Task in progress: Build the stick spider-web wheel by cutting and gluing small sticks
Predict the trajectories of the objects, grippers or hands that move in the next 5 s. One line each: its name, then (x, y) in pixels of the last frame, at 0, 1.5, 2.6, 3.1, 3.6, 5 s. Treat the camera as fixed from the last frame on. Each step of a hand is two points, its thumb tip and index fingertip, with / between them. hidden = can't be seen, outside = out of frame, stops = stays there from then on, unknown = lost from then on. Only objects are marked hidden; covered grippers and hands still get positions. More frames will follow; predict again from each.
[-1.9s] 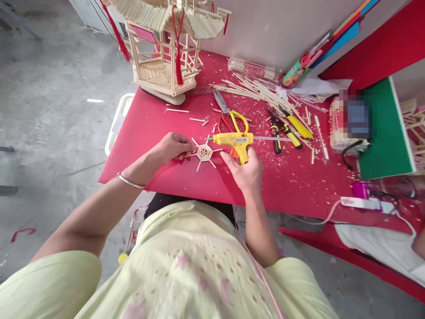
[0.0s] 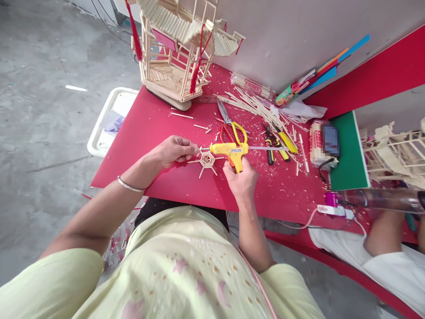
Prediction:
yellow hot glue gun: (232, 152) (229, 153) (229, 152) (244, 140) (246, 144) (246, 144)
right hand: (228, 163)/(233, 160) (224, 164)/(230, 160) (225, 163)/(230, 159) (239, 147)/(245, 151) (220, 169)/(216, 161) (220, 169)/(215, 156)

